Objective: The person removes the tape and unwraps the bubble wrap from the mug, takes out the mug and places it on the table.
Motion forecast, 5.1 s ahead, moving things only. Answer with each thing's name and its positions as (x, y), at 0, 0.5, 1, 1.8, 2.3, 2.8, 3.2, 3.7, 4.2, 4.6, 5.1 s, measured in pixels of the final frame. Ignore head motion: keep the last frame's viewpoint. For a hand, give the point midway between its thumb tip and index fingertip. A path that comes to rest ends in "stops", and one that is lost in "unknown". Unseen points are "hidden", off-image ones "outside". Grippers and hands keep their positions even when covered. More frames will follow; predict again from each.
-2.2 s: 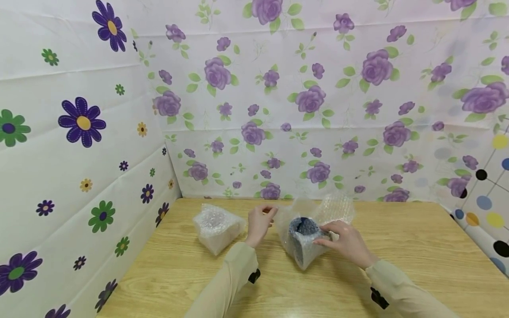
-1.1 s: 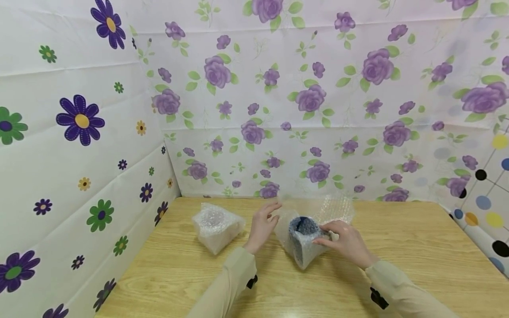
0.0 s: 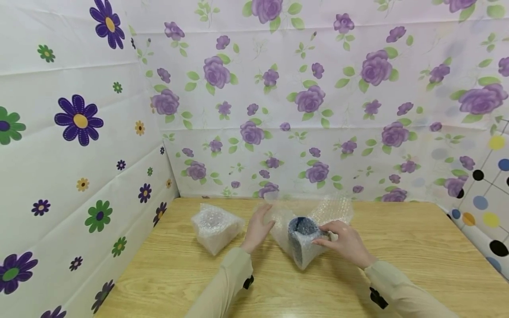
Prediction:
left hand: (269, 211) (277, 210) (285, 217) (290, 225) stops
right hand: (312, 234) (312, 234) (312, 234) (312, 235) (312, 234) (311, 227) (309, 222) (305, 216) (305, 218) (311, 218) (320, 222)

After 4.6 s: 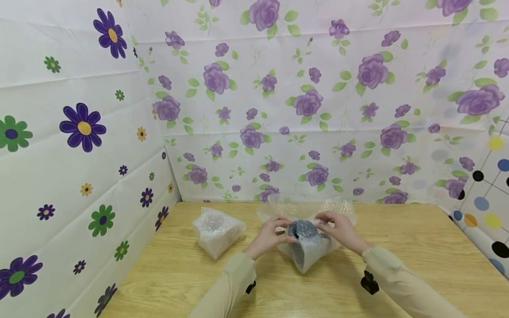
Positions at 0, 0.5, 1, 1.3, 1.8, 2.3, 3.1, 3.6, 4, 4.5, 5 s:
clear bubble wrap sheet: (308, 233) (309, 234) (311, 235) (313, 237) (316, 241) (320, 244) stops
right hand: (310, 220) (319, 225) (328, 229) (330, 232) (337, 248) (343, 261) (344, 265) (341, 251) (334, 239) (327, 229) (316, 223)

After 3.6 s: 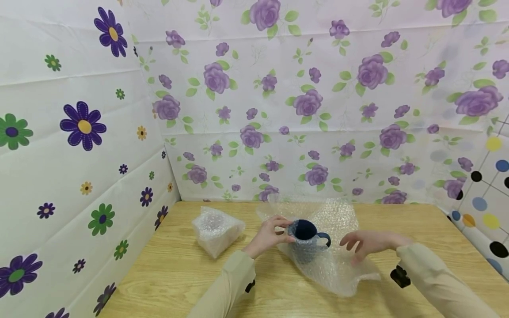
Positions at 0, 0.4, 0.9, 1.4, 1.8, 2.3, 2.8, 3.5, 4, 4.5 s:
right hand: (340, 251) (333, 238) (327, 228) (316, 222) (310, 219) (307, 219) stops

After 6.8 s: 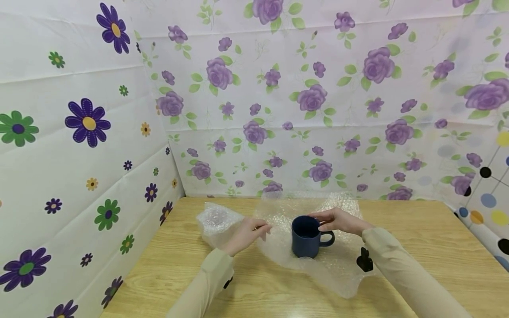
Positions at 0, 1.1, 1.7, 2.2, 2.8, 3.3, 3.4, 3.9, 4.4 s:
left hand: (267, 228) (262, 250) (261, 255) (259, 252) (260, 251) (259, 252) (259, 251) (258, 250) (256, 247)

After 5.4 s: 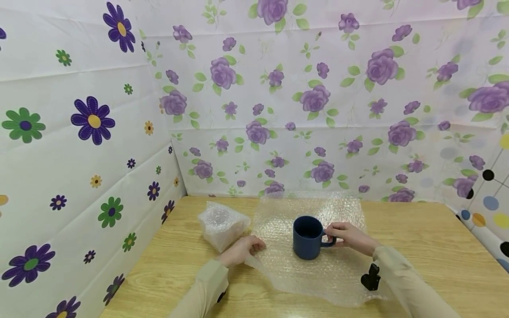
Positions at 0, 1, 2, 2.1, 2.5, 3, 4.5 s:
dark blue mug: (308, 238) (314, 236) (340, 228) (344, 227) (357, 223) (374, 224) (394, 229)
right hand: (322, 232) (329, 231) (358, 222) (361, 221) (373, 218) (392, 219) (410, 223)

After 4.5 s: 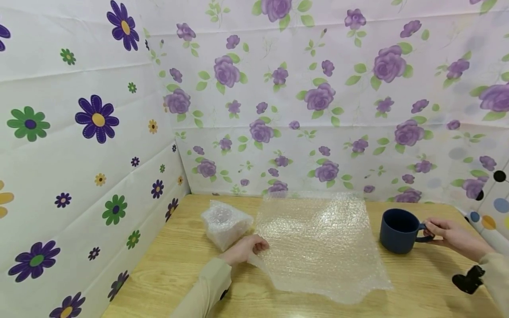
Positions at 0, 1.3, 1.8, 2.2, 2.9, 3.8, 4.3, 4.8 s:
right hand: (416, 225) (416, 224) (416, 225) (415, 225) (416, 223) (406, 206) (389, 199) (373, 198)

